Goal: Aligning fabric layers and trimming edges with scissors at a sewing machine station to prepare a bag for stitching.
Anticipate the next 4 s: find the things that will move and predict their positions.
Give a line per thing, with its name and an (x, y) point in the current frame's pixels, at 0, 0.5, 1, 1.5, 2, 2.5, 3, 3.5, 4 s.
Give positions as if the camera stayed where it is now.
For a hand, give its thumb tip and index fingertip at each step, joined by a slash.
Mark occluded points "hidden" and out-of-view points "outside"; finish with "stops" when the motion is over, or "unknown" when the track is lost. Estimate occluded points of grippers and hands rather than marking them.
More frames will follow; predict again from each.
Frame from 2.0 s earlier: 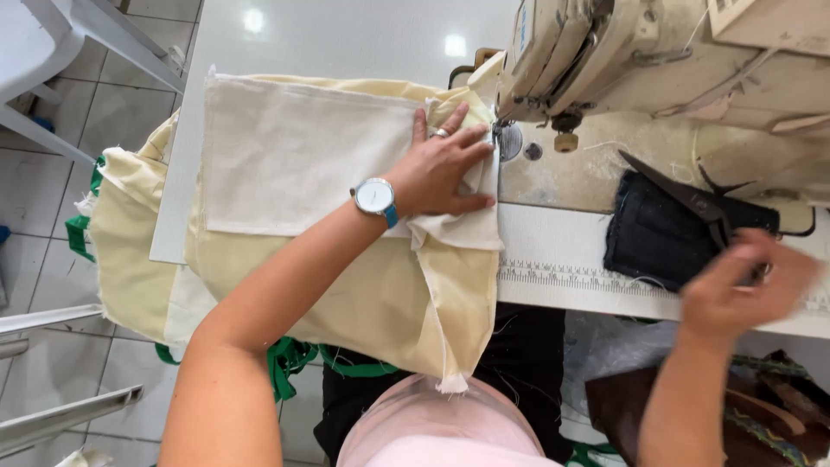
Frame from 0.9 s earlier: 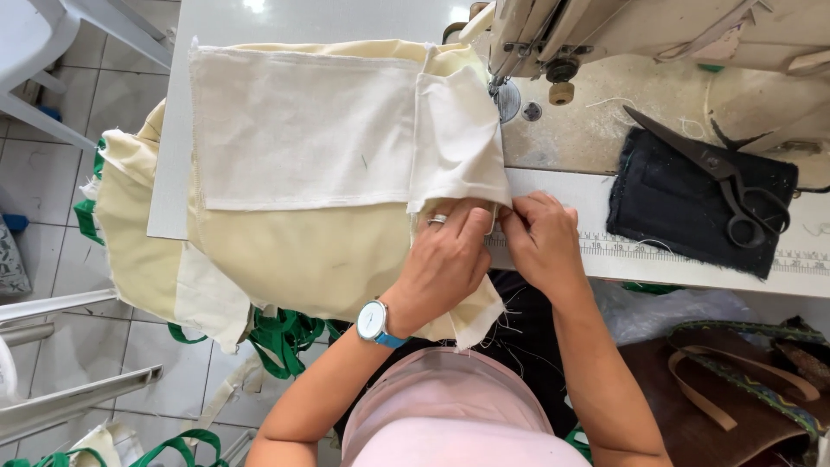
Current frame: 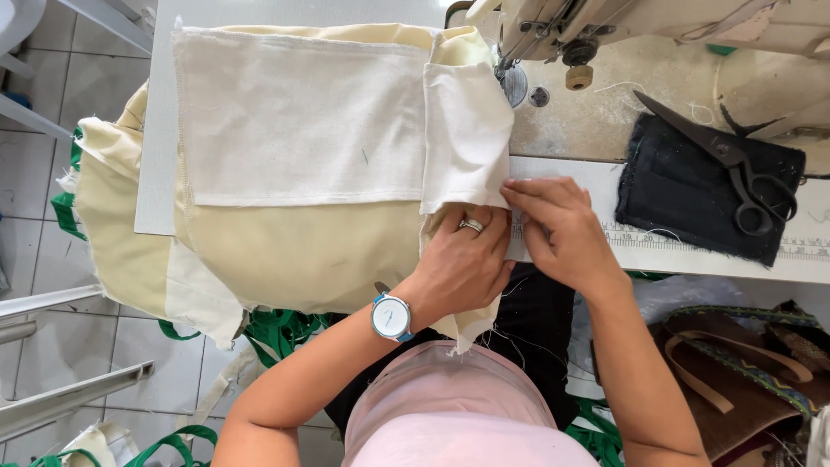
large black scissors: (729, 156) (729, 156) (729, 156) (729, 156) (729, 156) (729, 156) (729, 156) (729, 156) (720, 140)
cream and white tote bag with green handles: (337, 195) (348, 193) (341, 181) (343, 163) (344, 127) (344, 124) (349, 119) (344, 109) (333, 70)
left hand: (513, 260)/(508, 219) (517, 274)/(521, 257) (500, 206)/(518, 158) (496, 185)/(504, 150) (498, 125)/(504, 109) (481, 144)/(500, 127) (455, 149)/(494, 132) (459, 142)/(493, 123) (456, 100)/(484, 95)
right hand: (530, 215)/(504, 199) (507, 230)/(488, 203) (505, 227)/(484, 206) (506, 207)/(483, 186) (502, 160)/(484, 140) (496, 156)/(485, 132) (529, 148)/(505, 129) (538, 142)/(508, 116) (752, 122)/(740, 108)

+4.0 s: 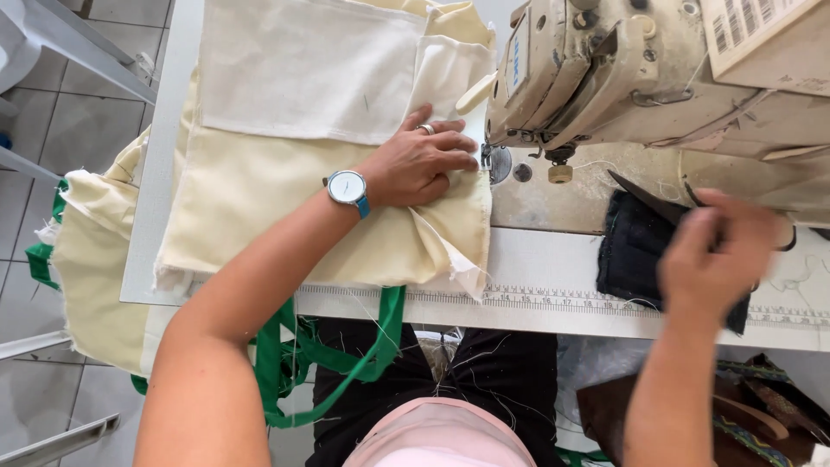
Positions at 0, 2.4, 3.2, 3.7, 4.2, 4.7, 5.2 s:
large black scissors: (687, 215) (695, 230) (528, 227) (511, 230) (446, 193) (415, 181) (441, 184)
cream and white tote bag with green handles: (331, 145) (294, 277) (300, 289) (297, 288) (300, 290) (307, 299) (303, 298)
left hand: (447, 175)/(473, 170) (402, 170)/(371, 160) (289, 112)/(293, 105) (280, 116)/(282, 116) (326, 137)/(322, 127) (329, 132)/(328, 142) (312, 124)/(320, 130)
right hand: (715, 210)/(704, 197) (683, 231)/(701, 201) (474, 229)/(494, 215) (444, 214)/(462, 213) (402, 194)/(419, 179) (366, 174)/(384, 167) (396, 156)/(404, 159)

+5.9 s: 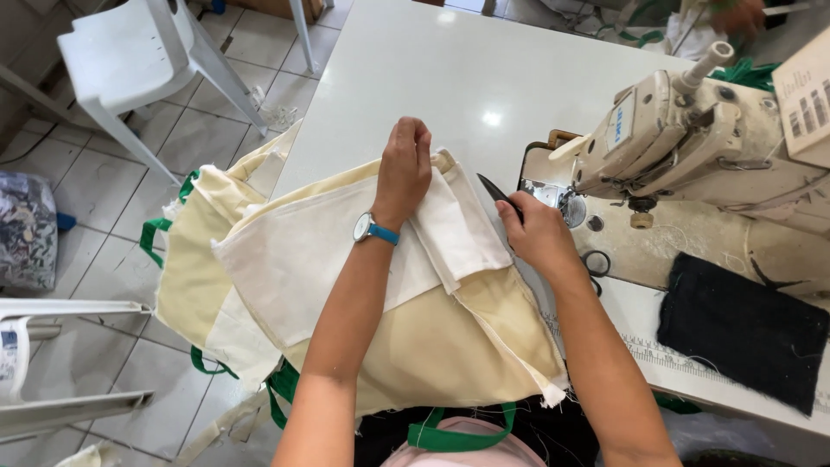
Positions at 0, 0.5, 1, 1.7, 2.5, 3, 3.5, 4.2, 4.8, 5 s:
large black scissors: (534, 231) (525, 245) (503, 337) (596, 384) (570, 406) (473, 357) (502, 345) (555, 359) (533, 280) (535, 279)
cream and white tote bag with green handles: (396, 288) (360, 376) (342, 421) (295, 397) (406, 307) (411, 277) (354, 279) (343, 324) (337, 290) (317, 277)
cream and white tote bag with green handles: (201, 279) (201, 279) (209, 300) (128, 290) (356, 72) (356, 147) (106, 50) (427, 138) (451, 146) (442, 141)
left hand: (423, 138)/(425, 136) (425, 256)/(403, 242) (282, 330)/(279, 326) (112, 371)/(122, 367) (435, 81)/(430, 93) (389, 52)/(385, 28) outside (492, 228)/(504, 227) (453, 311)/(400, 249) (412, 299)/(388, 254)
right hand: (503, 206)/(504, 214) (495, 225)/(501, 228) (477, 322)/(479, 325) (550, 359)/(535, 347) (535, 380)/(513, 362) (418, 352)/(419, 314) (442, 339)/(450, 298) (501, 332)/(506, 305) (485, 261)/(489, 229) (487, 253)/(497, 235)

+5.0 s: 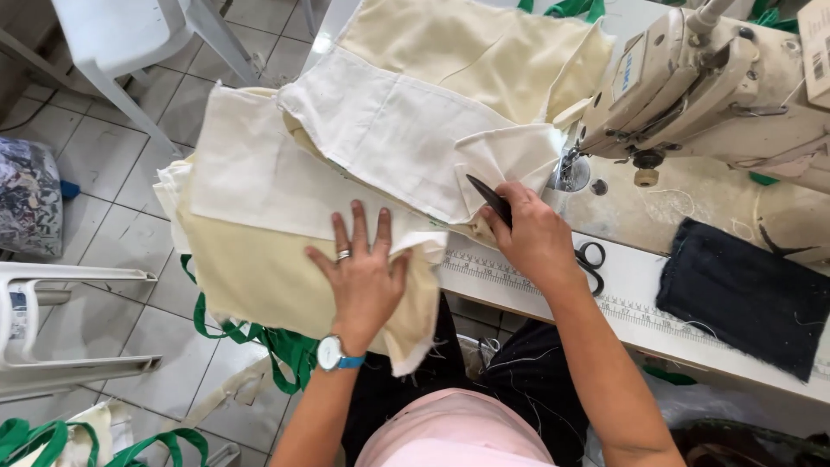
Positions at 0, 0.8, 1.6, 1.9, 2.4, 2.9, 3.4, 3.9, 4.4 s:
large black scissors: (532, 233) (531, 240) (533, 240) (545, 244) (738, 282) (752, 280) stops
cream and white tote bag with green handles: (311, 227) (78, 317) (229, 242) stops
cream and white tote bag with green handles: (441, 91) (450, 97) (447, 93) (447, 104) (447, 104) (447, 104) (447, 104) (447, 104) (424, 126)
left hand: (408, 256)/(385, 210) (85, 271)/(60, 237) (350, 288)/(349, 278) (413, 300)/(398, 277) (433, 321)/(414, 288) (592, 451)/(593, 440) (554, 438)/(549, 429) (535, 399)/(526, 385) (422, 250)/(401, 203)
right hand: (485, 210)/(497, 193) (485, 220)/(497, 202) (483, 222)/(497, 199) (495, 232)/(502, 197) (687, 250)/(682, 235) (650, 335)/(578, 332) (530, 360)/(505, 357) (533, 383)/(496, 322) (548, 301)/(550, 262)

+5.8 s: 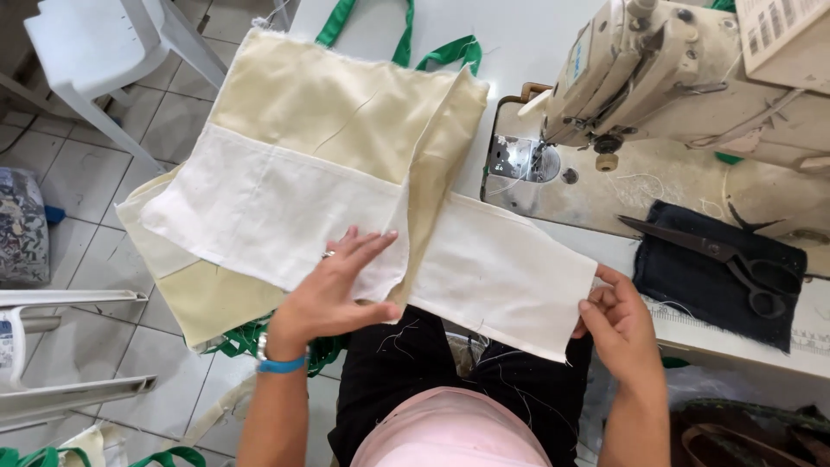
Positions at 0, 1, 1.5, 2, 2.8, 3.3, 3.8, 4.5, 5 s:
cream and white tote bag with green handles: (331, 169) (321, 153) (331, 150) (322, 161) (299, 169) (302, 173) (302, 175) (268, 249) (123, 359)
left hand: (405, 304)/(395, 228) (522, 159)/(516, 166) (516, 139)/(510, 144) (486, 169)/(493, 142) (370, 294)/(374, 282) (383, 313)/(376, 295) (422, 294)/(402, 264) (216, 370)/(198, 356) unknown
right hand: (585, 299)/(594, 266) (586, 280)/(584, 270) (580, 279)/(580, 265) (586, 280)/(602, 247) (483, 330)/(484, 273) (423, 243)/(429, 249) (553, 345)/(542, 334) (386, 229)/(376, 220) (311, 391)/(330, 375)

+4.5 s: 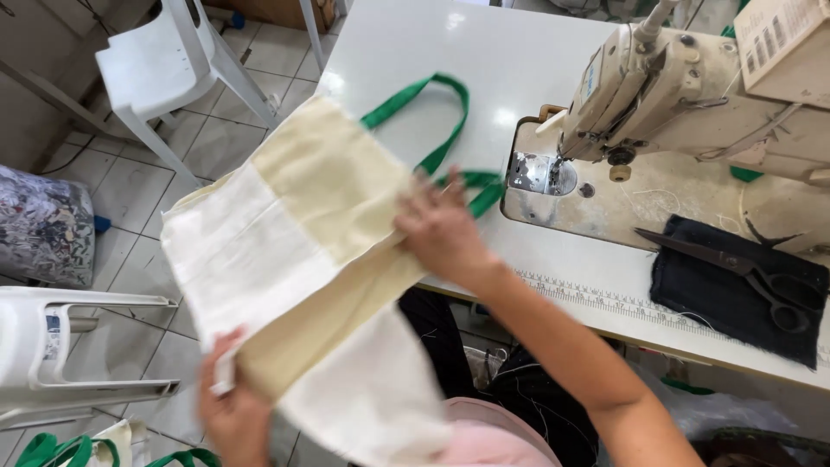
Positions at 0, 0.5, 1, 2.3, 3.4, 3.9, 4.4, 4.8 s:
cream and white tote bag with green handles: (305, 246) (192, 313) (359, 215) (361, 223) stops
right hand: (410, 235)/(401, 226) (342, 368)/(358, 358) (473, 300)/(475, 296) (467, 272)/(483, 238) (474, 286)/(475, 263) (470, 286)/(472, 264) (470, 285)/(473, 264) (530, 266)/(530, 256)

